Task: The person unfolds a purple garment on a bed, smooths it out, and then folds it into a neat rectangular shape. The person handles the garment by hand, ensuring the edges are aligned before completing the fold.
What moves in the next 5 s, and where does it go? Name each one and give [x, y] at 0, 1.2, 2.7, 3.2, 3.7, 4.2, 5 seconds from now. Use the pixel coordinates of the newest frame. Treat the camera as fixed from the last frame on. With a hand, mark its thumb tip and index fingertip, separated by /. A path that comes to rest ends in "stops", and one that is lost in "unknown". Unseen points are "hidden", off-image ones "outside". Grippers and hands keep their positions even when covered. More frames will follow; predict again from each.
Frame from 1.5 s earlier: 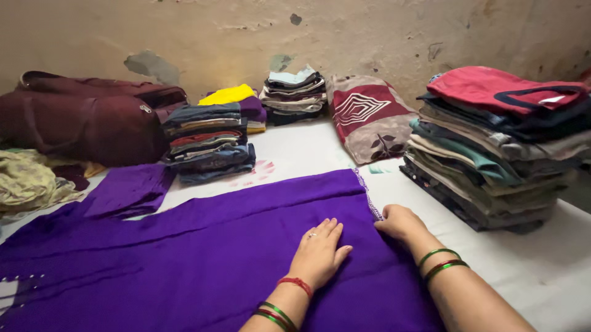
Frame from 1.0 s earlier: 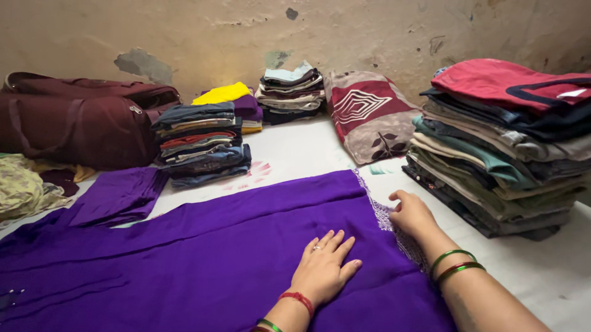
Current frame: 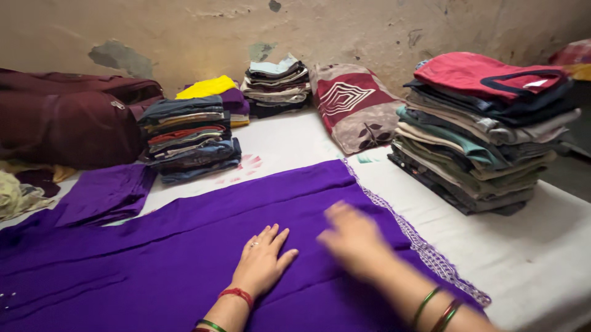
purple embroidered tunic: [189, 267] [262, 244] [233, 239] [232, 247] [235, 245] [236, 241] [192, 251]
left hand: [295, 252]/[284, 230] [309, 200]/[301, 200] [315, 180]/[314, 170] [199, 213]/[195, 199] [207, 221]/[198, 203] [207, 219]/[198, 202] [253, 213]/[245, 190]
right hand: [325, 241]/[330, 215] [356, 211]/[357, 193] [376, 197]/[374, 192] [323, 166]/[331, 156] [267, 204]/[273, 184] [313, 177]/[322, 161] [320, 246]/[326, 211]

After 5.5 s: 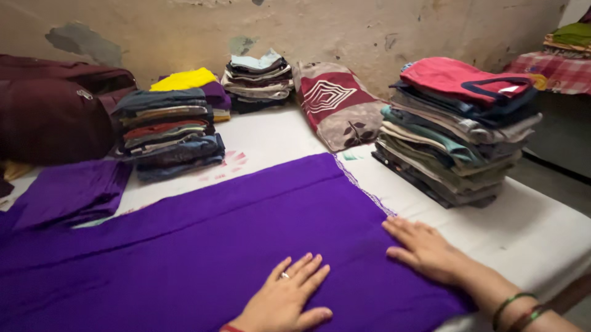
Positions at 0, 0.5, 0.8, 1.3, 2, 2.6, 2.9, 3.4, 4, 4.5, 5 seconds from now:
purple embroidered tunic: [175, 267] [174, 277] [165, 279] [161, 285] [152, 299] [153, 308] [149, 304] [160, 273] [167, 266] [171, 261] [164, 265]
left hand: [327, 314]/[322, 267] [330, 310]/[324, 262] outside/[275, 306] outside outside outside outside outside [112, 288]/[111, 281] [129, 287]/[126, 281] [168, 308]/[168, 279]
right hand: [391, 252]/[384, 222] [421, 290]/[416, 254] [429, 312]/[440, 267] outside outside/[296, 330] [405, 330]/[396, 306] [410, 307]/[401, 289] [380, 233]/[384, 226] [350, 209]/[356, 202] [337, 214]/[345, 205] [329, 233]/[339, 206]

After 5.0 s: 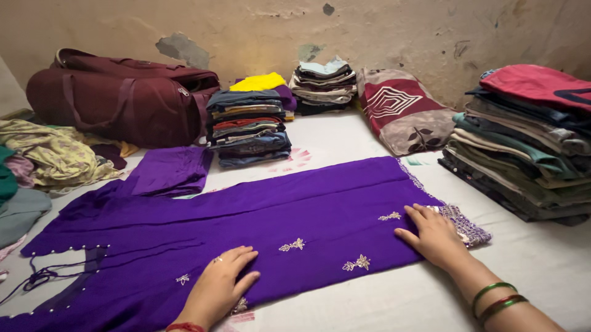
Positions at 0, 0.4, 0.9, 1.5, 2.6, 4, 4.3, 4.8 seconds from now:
purple embroidered tunic: [245, 242] [247, 244] [236, 244] [243, 238] [254, 234] [204, 249] [209, 233] [199, 243]
left hand: [256, 274]/[255, 251] [258, 277]/[255, 250] [186, 286]/[186, 272] outside/[64, 318] [76, 285]/[76, 278] outside outside outside
right hand: [398, 231]/[408, 205] [432, 232]/[433, 216] [347, 243]/[346, 229] [249, 256]/[246, 247] [264, 256]/[265, 237] [36, 282]/[19, 264] [58, 215]/[42, 204] [104, 231]/[107, 220]

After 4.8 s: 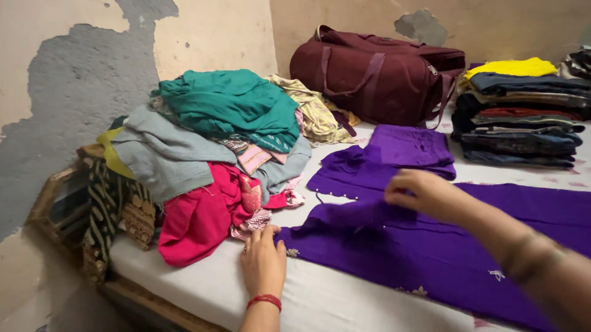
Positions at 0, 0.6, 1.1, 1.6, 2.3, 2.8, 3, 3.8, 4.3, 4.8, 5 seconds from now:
purple embroidered tunic: [508, 249] [532, 258] [533, 259] [537, 256] [553, 259] [538, 258] [532, 249] [529, 245] [566, 246] [557, 272] [560, 270]
left hand: [281, 242]/[275, 231] [294, 248]/[302, 234] [289, 245]/[288, 233] [314, 252]/[305, 249] [312, 242]/[307, 236] [496, 228]/[486, 223] [514, 220]/[504, 212] [492, 200]/[485, 194] [523, 211]/[510, 206] [513, 266]/[514, 254] [504, 271]/[508, 259]
right hand: [390, 198]/[389, 189] [418, 286]/[408, 264] [471, 295]/[443, 279] [431, 249]/[439, 241] [444, 270]/[438, 238] outside outside outside outside outside outside

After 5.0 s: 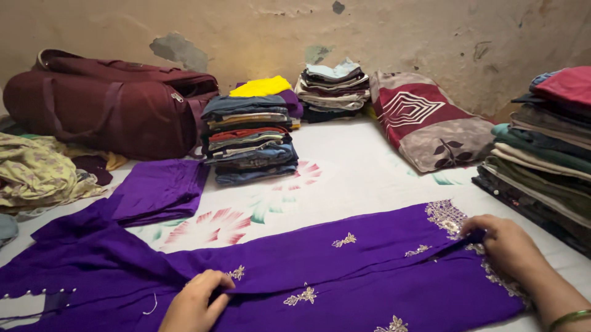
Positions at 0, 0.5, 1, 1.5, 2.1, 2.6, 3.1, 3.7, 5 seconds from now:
purple embroidered tunic: [249, 286] [245, 297] [238, 311] [251, 290] [250, 301] [239, 293] [183, 296] [171, 296] [211, 282]
left hand: [228, 297]/[230, 282] [230, 300]/[227, 291] [161, 251]/[171, 244] [140, 234]/[140, 237] [73, 319]/[77, 308] [76, 315]/[77, 304] [72, 313]/[69, 300] outside [43, 254]/[31, 250]
right hand: [487, 238]/[466, 228] [459, 239]/[452, 234] [214, 287]/[221, 269] [236, 286]/[235, 265] [231, 303]/[232, 293] [182, 252]/[188, 248] [105, 234]/[122, 219] [112, 267]/[116, 267] [128, 275]/[120, 260]

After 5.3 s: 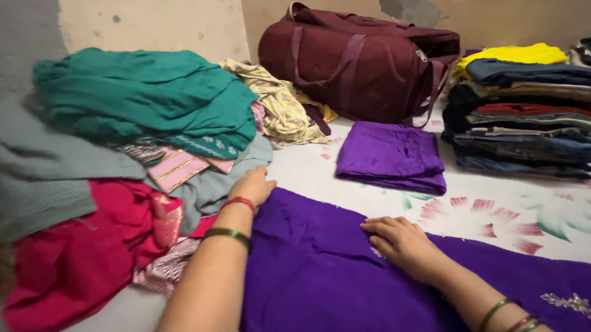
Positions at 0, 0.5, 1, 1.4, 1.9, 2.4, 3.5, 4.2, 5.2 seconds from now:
purple embroidered tunic: [462, 290] [475, 316] [480, 321] [477, 310] [470, 303] [474, 314] outside outside outside
left hand: [273, 183]/[264, 174] [235, 253]/[235, 249] [234, 253]/[232, 255] [230, 258]/[205, 263] [237, 247]/[224, 243] [224, 245]/[216, 246] outside/[554, 292] outside outside
right hand: [373, 243]/[362, 227] [373, 238]/[365, 221] [304, 274]/[310, 257] [396, 214]/[399, 207] [388, 245]/[382, 235] [399, 247]/[401, 221] outside outside outside

